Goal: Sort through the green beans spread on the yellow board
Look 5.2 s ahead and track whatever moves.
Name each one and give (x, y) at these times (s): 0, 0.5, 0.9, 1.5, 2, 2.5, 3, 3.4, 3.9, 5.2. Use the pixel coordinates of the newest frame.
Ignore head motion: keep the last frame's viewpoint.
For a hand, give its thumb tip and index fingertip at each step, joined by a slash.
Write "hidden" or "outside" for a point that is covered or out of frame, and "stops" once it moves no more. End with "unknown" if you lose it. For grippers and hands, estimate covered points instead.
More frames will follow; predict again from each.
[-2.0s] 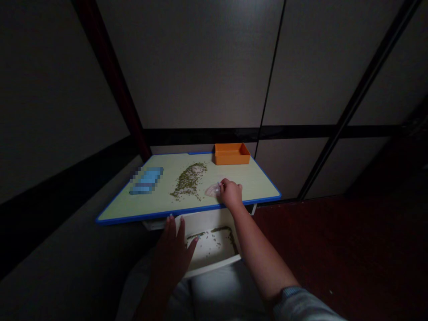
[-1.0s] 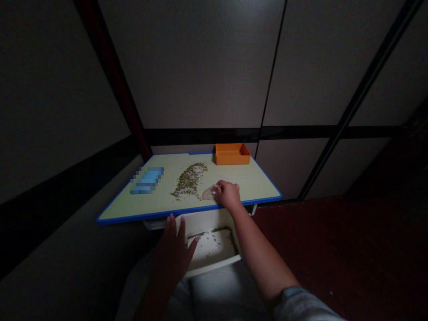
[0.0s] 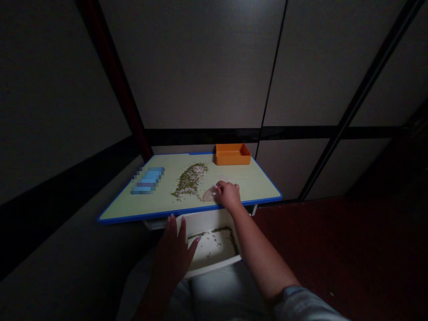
clear plastic triangle ruler: (210, 195) (209, 196) (209, 197) (209, 197) (212, 195) (211, 194) (217, 188) (215, 188) (213, 191) (209, 195)
right hand: (217, 187)/(216, 189) (216, 188)/(215, 190) (216, 189)/(215, 191) (215, 189)/(215, 192) (217, 188)/(218, 191) (216, 187)/(217, 189) (222, 184)/(224, 186) (221, 184)/(222, 186) (218, 186)/(220, 187) (210, 195)/(211, 196)

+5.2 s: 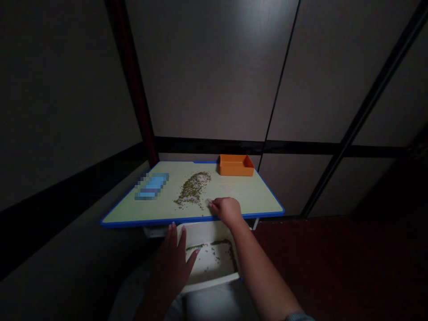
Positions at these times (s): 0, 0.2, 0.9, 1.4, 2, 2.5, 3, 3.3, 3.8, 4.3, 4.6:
clear plastic triangle ruler: (211, 205) (215, 200) (228, 189) (219, 193) (236, 182) (223, 191) (221, 190) (215, 195) (217, 196) (213, 194) (212, 195)
right hand: (212, 205)/(213, 207) (216, 202)/(218, 203) (235, 188)/(231, 190) (225, 192)/(224, 190) (232, 187)/(238, 180) (227, 189)/(223, 197) (223, 192)/(222, 195) (216, 196)/(219, 198) (217, 194)/(219, 194) (212, 192)/(215, 193) (211, 192)/(214, 192)

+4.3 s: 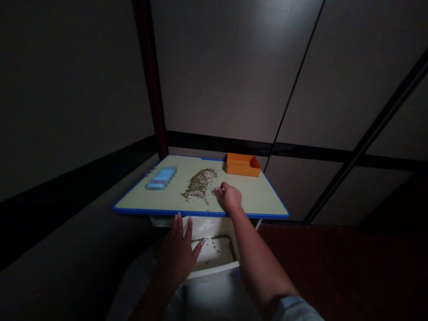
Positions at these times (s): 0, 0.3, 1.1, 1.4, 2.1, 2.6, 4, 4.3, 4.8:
clear plastic triangle ruler: (219, 191) (218, 192) (214, 189) (213, 189) (214, 194) (212, 197) (213, 197) stops
right hand: (218, 189)/(221, 190) (217, 188)/(220, 189) (214, 189)/(214, 189) (213, 190)/(212, 190) (216, 192)/(215, 194) (215, 195)/(214, 196) (216, 195)/(215, 197) (216, 194)/(216, 195) (217, 193)/(217, 194)

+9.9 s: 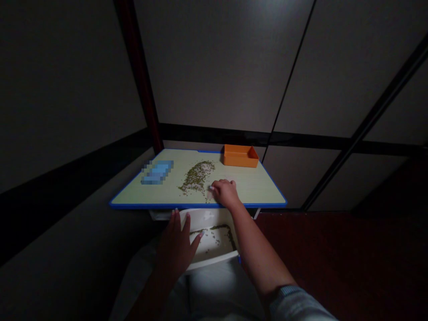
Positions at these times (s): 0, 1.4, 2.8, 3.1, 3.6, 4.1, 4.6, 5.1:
clear plastic triangle ruler: (209, 191) (208, 196) (208, 194) (210, 192) (222, 188) (216, 189) (221, 184) (215, 186)
right hand: (213, 188)/(212, 190) (209, 191)/(208, 193) (210, 190)/(210, 190) (212, 188)/(214, 189) (225, 182)/(225, 186) (217, 185)/(219, 187) (224, 181)/(225, 183) (217, 182)/(219, 185)

